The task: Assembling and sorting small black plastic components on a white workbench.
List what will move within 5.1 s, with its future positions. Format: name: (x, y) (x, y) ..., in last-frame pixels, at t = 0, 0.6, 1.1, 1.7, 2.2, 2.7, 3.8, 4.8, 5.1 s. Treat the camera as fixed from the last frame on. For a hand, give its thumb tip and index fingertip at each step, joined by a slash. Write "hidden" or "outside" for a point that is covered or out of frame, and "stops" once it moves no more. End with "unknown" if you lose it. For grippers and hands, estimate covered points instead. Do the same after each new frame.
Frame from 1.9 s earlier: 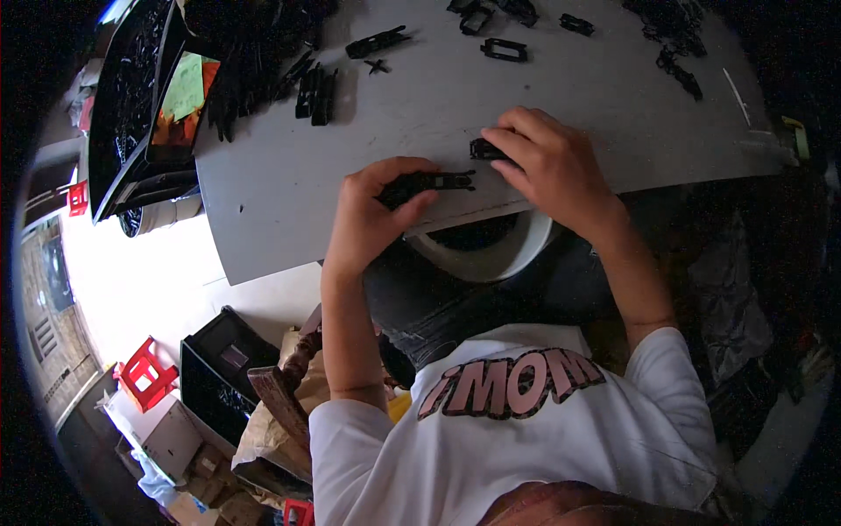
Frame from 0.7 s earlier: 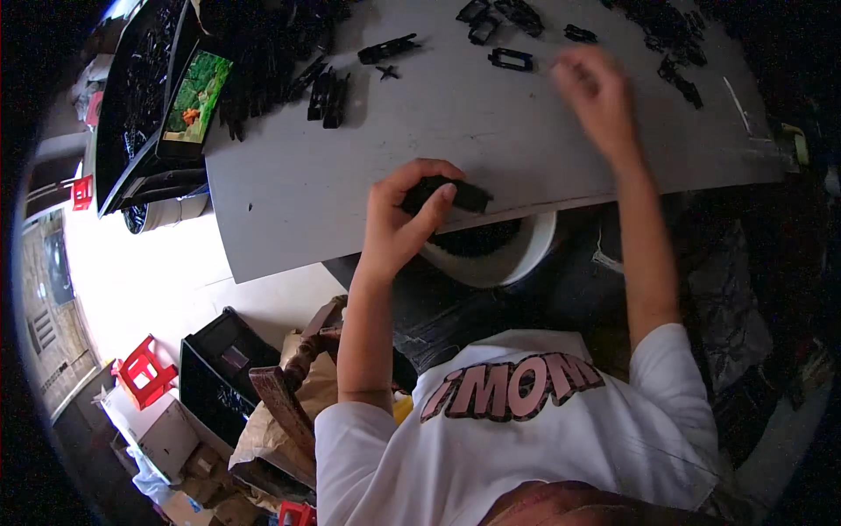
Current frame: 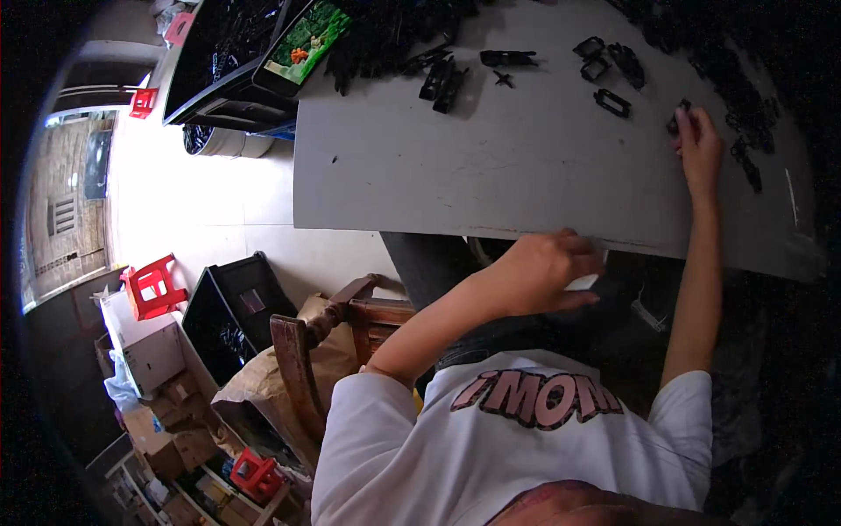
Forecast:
small black plastic clip: (678, 118) (604, 178) (601, 170) (601, 170) (592, 193) (595, 204) stops
small black plastic clip: hidden (651, 115) (648, 141) (597, 154) (597, 154) (593, 154) hidden hidden hidden
black rectangular plastic frame: (612, 103) (612, 103) (612, 103) (629, 114) (656, 157) (608, 161) (576, 180) hidden hidden
long black forked plastic piece: (509, 58) (509, 58) (523, 56) (524, 167) (536, 185) (547, 204) (551, 179) hidden hidden
long black forked plastic piece: (451, 88) (451, 88) (451, 88) (451, 88) (451, 88) (451, 88) (451, 88) (466, 103) (493, 135)
black rectangular plastic frame: (595, 68) (595, 68) (595, 68) (595, 68) (595, 68) (595, 68) (595, 68) (620, 140) (628, 163)
left hand: (590, 295)/(596, 272) (586, 197)/(593, 175) (524, 89)/(528, 65) (492, 154)/(501, 138) (555, 217)/(571, 178) (536, 215)/(540, 196) (559, 186)/(563, 154) (458, 115)/(451, 101) (481, 144)/(481, 124)
right hand: (676, 108)/(679, 108) (599, 161)/(601, 175) (655, 140)/(656, 129) (617, 111)/(622, 92) (653, 148)/(663, 135) (599, 165)/(595, 140) (579, 195)/(574, 157) (625, 140)/(623, 128) (629, 164)/(634, 147)

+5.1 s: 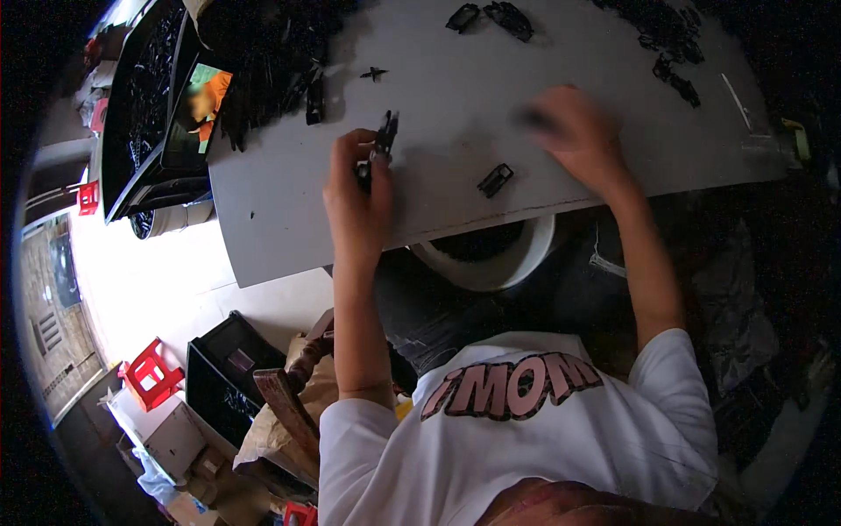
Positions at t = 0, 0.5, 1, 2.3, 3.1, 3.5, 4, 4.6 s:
long black forked plastic piece: (380, 145) (421, 182) (424, 185) (436, 194) (448, 210) (444, 213) (428, 204) hidden
black rectangular plastic frame: (536, 121) (495, 185) (496, 183) (451, 196) (461, 217) (459, 226) (448, 220) hidden
black rectangular plastic frame: (463, 17) (463, 17) (463, 17) (463, 17) (463, 17) (463, 17) (463, 17) (482, 61)
left hand: (374, 156)/(368, 137) (406, 180)/(411, 173) (411, 180)/(415, 175) (424, 184)/(428, 177) (442, 192)/(439, 197) (449, 194)/(441, 195) (438, 191)/(437, 184) (327, 124)/(313, 107)
right hand: (540, 121)/(540, 102) (505, 195)/(490, 171) (499, 197)/(491, 171) (548, 40)/(552, 33) (534, 47)/(525, 29) (564, 95)/(565, 80) (513, 147)/(505, 134) (489, 73)/(469, 51)

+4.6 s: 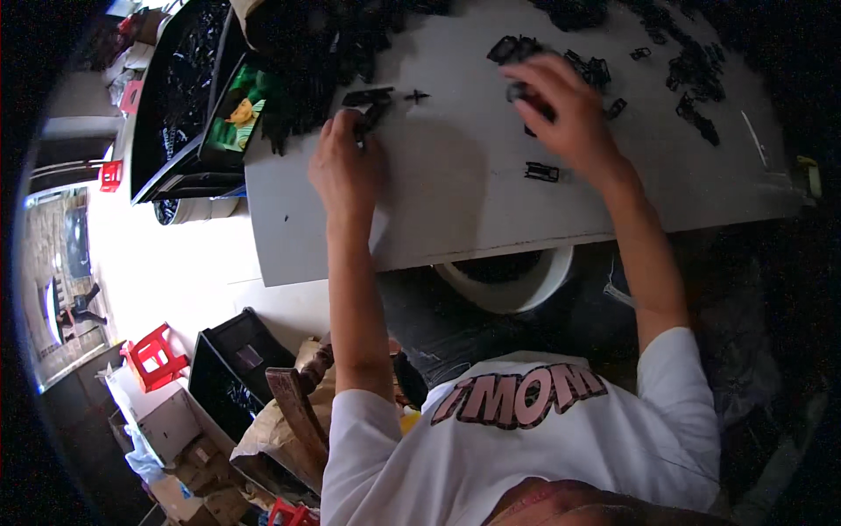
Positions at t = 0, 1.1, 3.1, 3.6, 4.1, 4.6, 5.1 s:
long black forked plastic piece: (368, 120) (472, 193) hidden hidden hidden hidden hidden
small black plastic clip: (541, 172) (511, 189) hidden hidden hidden hidden hidden
black rectangular plastic frame: (526, 96) (528, 192) hidden hidden hidden hidden hidden
left hand: (369, 136)/(357, 118) (485, 195)/(487, 178) (444, 145)/(462, 108) (328, 223)/(330, 183) (316, 244)/(309, 198) (369, 211)/(358, 160) (524, 149)/(517, 119)
right hand: (527, 105)/(510, 82) (525, 202)/(520, 175) (558, 56)/(558, 49) (565, 71)/(557, 63) (573, 115)/(562, 95) (550, 146)/(537, 124) (546, 155)/(541, 131)

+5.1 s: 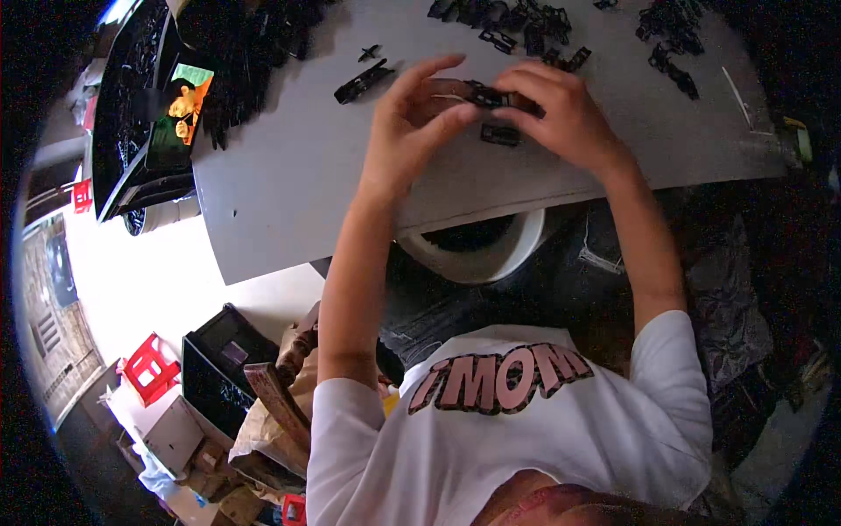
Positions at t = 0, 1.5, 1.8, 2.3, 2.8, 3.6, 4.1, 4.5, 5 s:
long black forked plastic piece: (363, 82) (367, 81) (386, 125) (421, 164) (447, 172) (434, 206) (448, 206) (421, 187) (452, 180)
small black plastic clip: (499, 134) (499, 134) (499, 134) (499, 134) (499, 134) (468, 168) (457, 163) hidden hidden
small black plastic clip: (485, 96) (473, 112) stops
small black plastic clip: hidden (478, 38) (473, 66) stops
black rectangular plastic frame: hidden hidden hidden (510, 8) (521, 125) (477, 163) (465, 161) (457, 183) (460, 177)
left hand: (472, 105)/(463, 74) (356, 100)/(348, 79) (365, 124)/(372, 112) (408, 144)/(404, 145) (436, 161)/(431, 157) (424, 189)/(424, 188) (436, 186)/(436, 174) (424, 172)/(424, 170) (447, 171)/(443, 153)
right hand: (500, 111)/(493, 85) (470, 47)/(471, 32) (477, 25)/(482, 16) (507, 24)/(517, 15) (532, 137)/(528, 106) (497, 175)/(476, 148) (485, 174)/(470, 147) (478, 198)/(462, 170) (485, 200)/(467, 167)

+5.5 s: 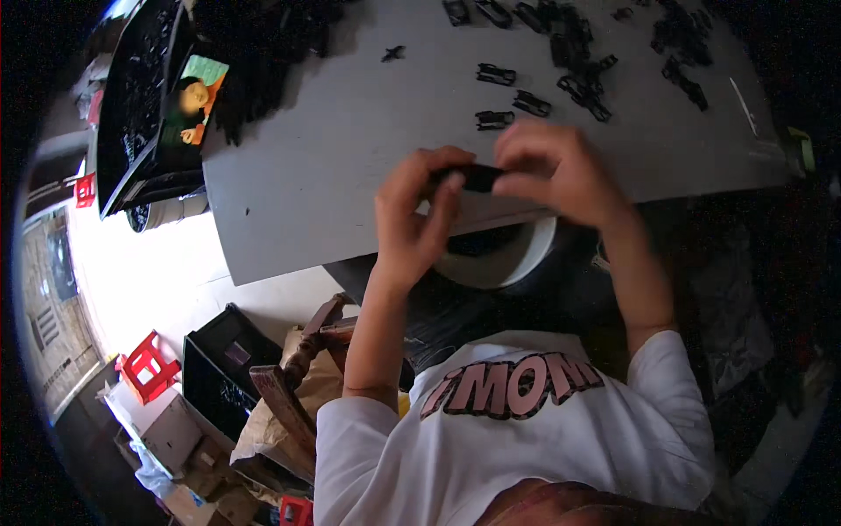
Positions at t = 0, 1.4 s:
black rectangular plastic frame: (494, 12) (547, 112)
left hand: (447, 175)/(453, 157) (439, 163)/(432, 137)
right hand: (499, 174)/(508, 154) (544, 118)/(548, 95)

